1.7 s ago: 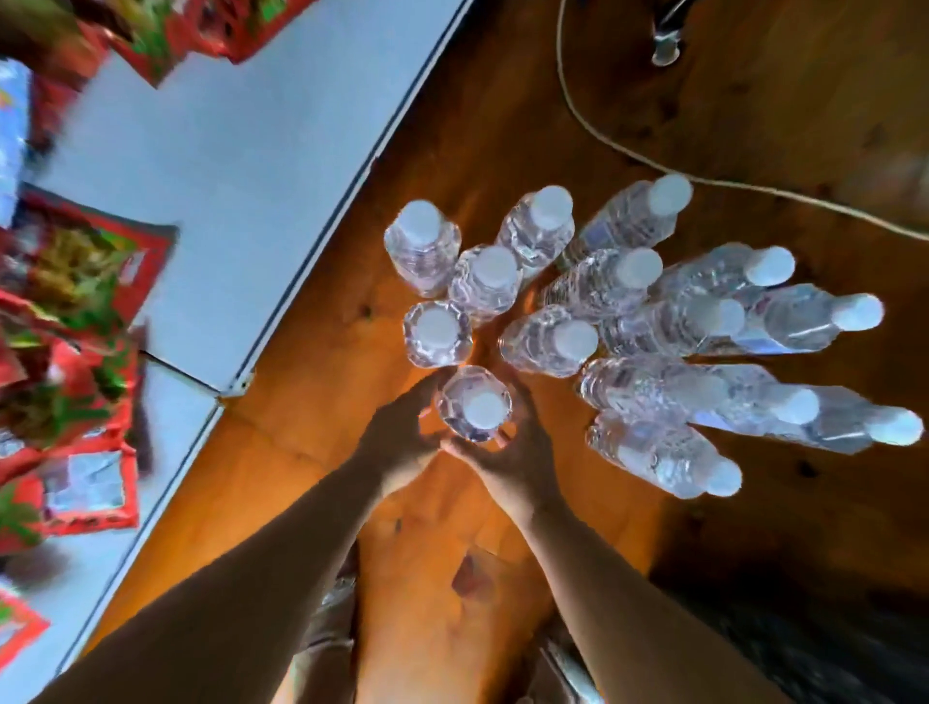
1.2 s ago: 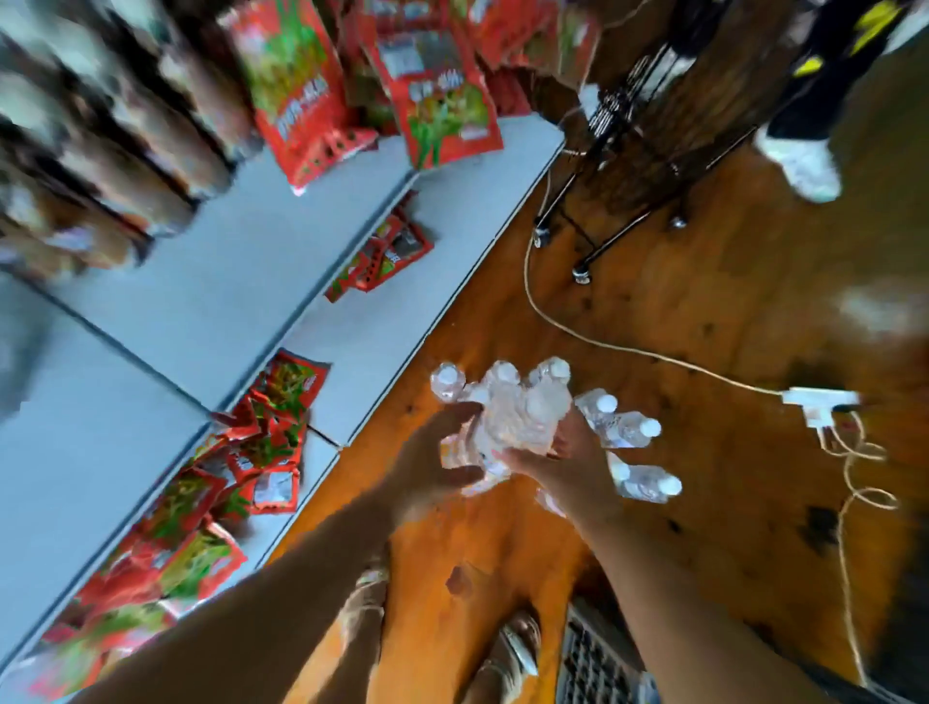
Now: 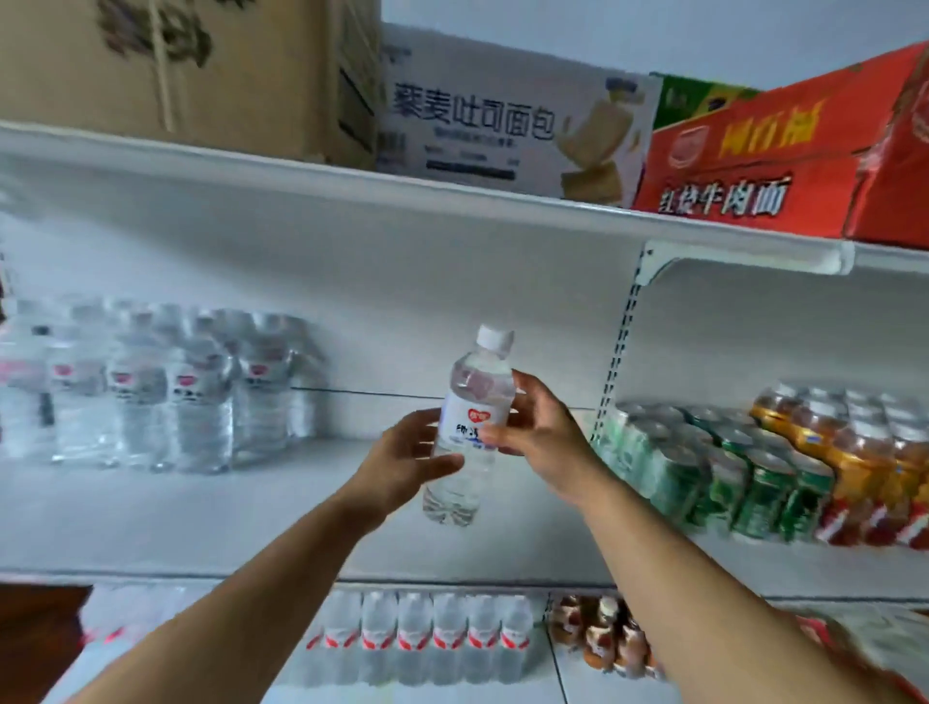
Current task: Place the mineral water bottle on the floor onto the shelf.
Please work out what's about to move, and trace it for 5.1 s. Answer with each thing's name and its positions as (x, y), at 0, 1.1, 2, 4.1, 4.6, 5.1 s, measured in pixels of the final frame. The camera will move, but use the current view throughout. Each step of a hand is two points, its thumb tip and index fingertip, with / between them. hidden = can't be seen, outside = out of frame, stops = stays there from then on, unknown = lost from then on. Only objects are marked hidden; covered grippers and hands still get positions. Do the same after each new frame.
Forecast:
clear water bottle with white cap: (470, 427) (245, 394) (246, 402) stops
clear water bottle with white cap: hidden hidden hidden outside outside (651, 459)
left hand: (464, 471)/(457, 424) (230, 415)/(217, 390) (541, 624)/(543, 578) outside outside (634, 513)/(622, 425)
right hand: (485, 444)/(488, 384) (237, 399)/(258, 354) (587, 591)/(594, 570) outside outside (659, 433)/(665, 419)

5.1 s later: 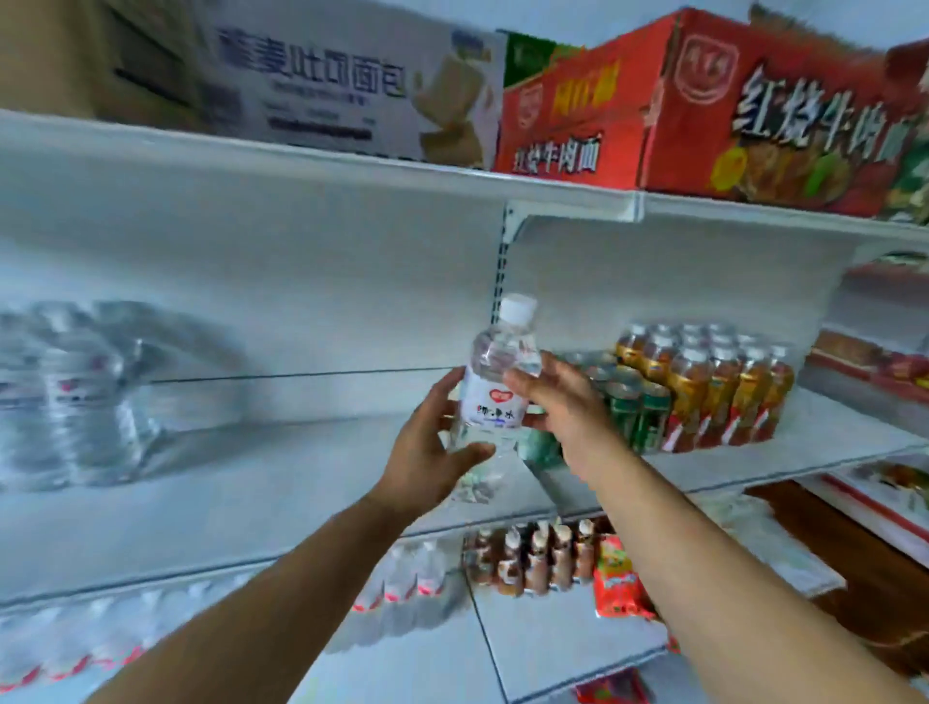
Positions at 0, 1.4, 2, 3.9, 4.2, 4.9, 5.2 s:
clear water bottle with white cap: (493, 399) (146, 350) (138, 358) stops
clear water bottle with white cap: hidden hidden hidden hidden hidden outside (923, 702)
left hand: (489, 450)/(469, 372) (163, 420)/(134, 380) (250, 397)/(238, 365) unknown
right hand: (496, 375)/(502, 362) (138, 356)/(162, 349) (293, 347)/(307, 340) unknown

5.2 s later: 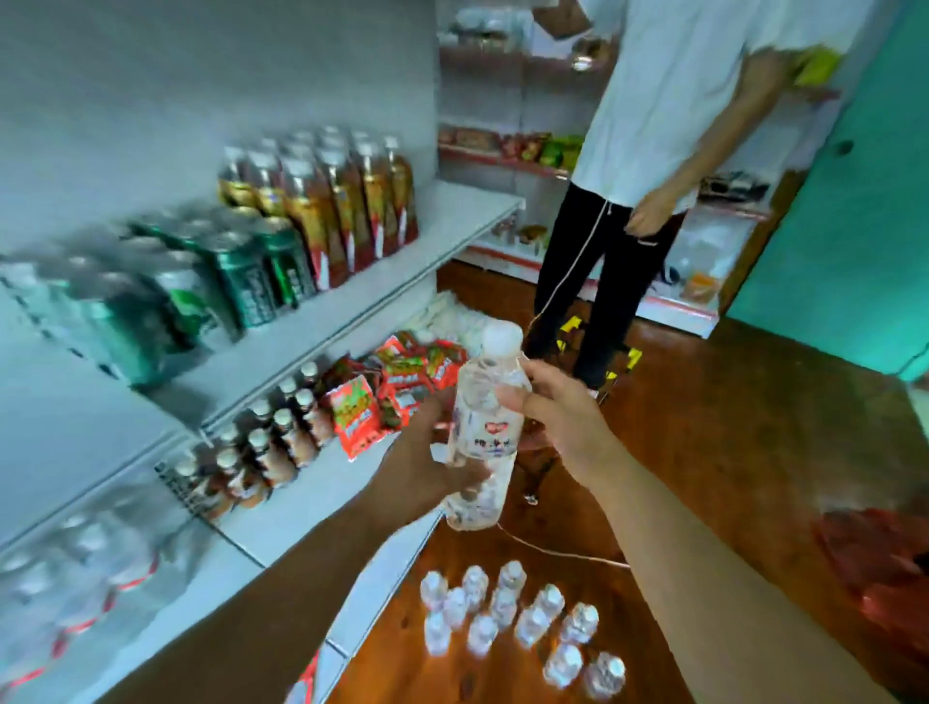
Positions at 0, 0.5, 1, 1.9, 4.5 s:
clear water bottle with white cap: (485, 427) outside hidden hidden hidden
left hand: (495, 468)/(471, 394) outside unknown
right hand: (483, 392)/(488, 362) outside unknown

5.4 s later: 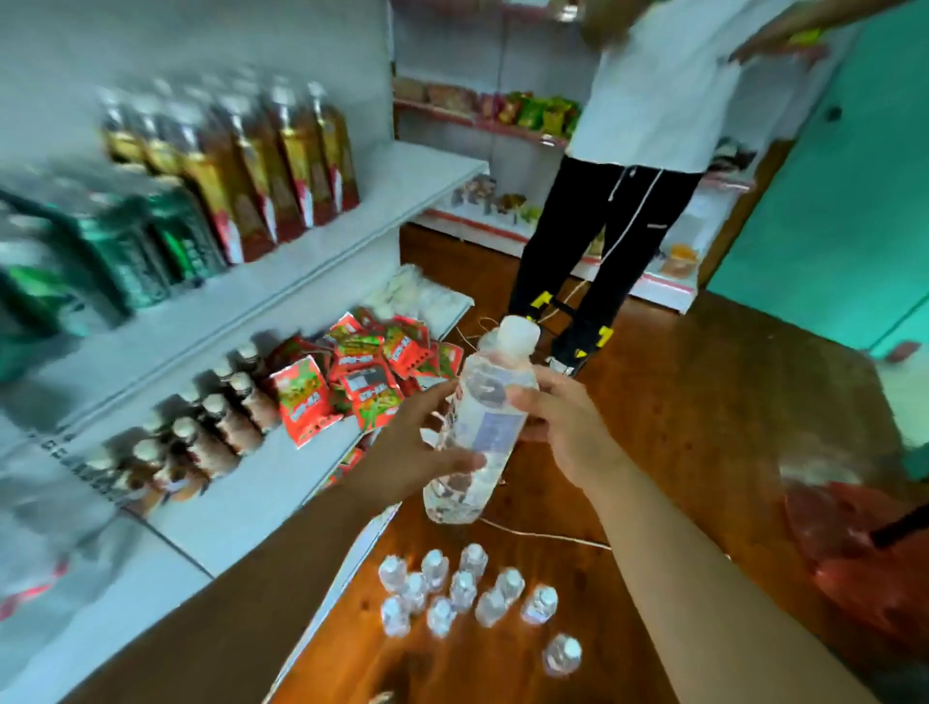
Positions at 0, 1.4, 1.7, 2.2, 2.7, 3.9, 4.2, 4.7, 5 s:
clear water bottle with white cap: (562, 655) (562, 655) (562, 655) (562, 655) (562, 655) (562, 655) (562, 655) (564, 651) (579, 609)

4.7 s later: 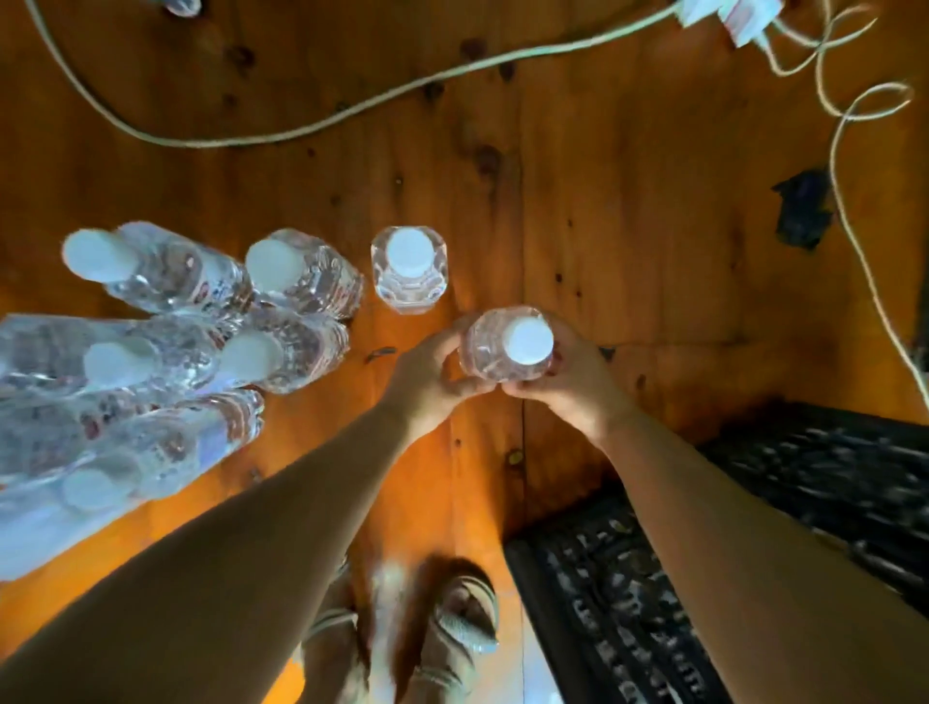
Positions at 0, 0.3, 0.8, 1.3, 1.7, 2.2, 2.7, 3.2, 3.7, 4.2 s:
clear water bottle with white cap: (507, 344) (551, 301) hidden hidden hidden hidden hidden hidden hidden hidden
left hand: (509, 388)/(482, 326) (548, 414)/(506, 272) unknown
right hand: (500, 394)/(507, 321) (518, 432)/(522, 268) unknown

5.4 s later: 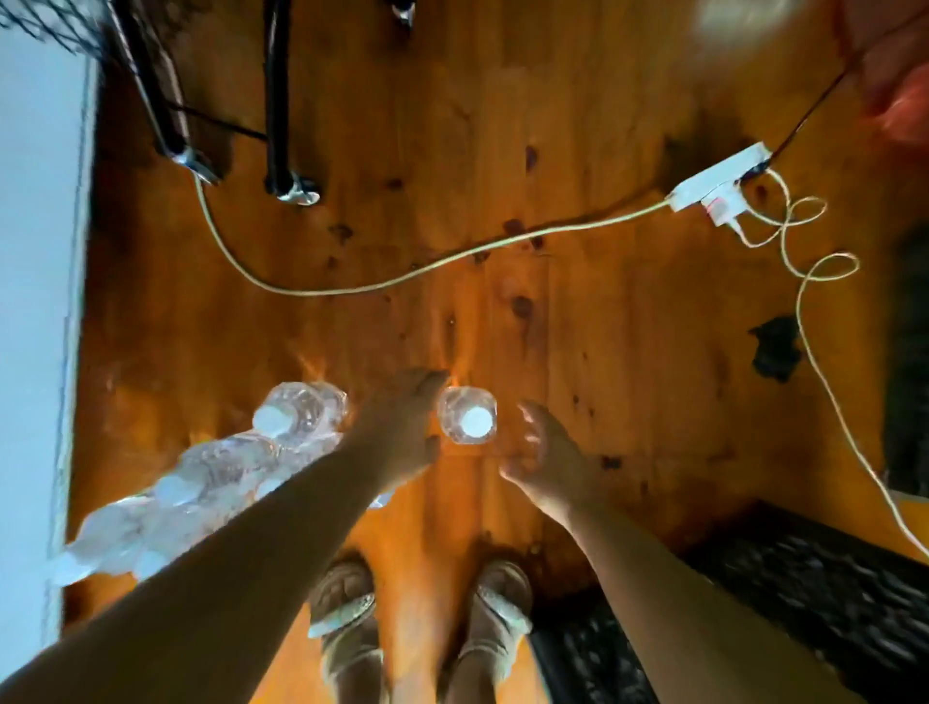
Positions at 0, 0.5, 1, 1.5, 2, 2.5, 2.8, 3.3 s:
clear water bottle with white cap: (467, 415) (473, 417) (684, 387) hidden hidden hidden hidden hidden
right hand: (498, 463)/(519, 395) (475, 451)/(478, 390) (714, 546)/(685, 275) unknown

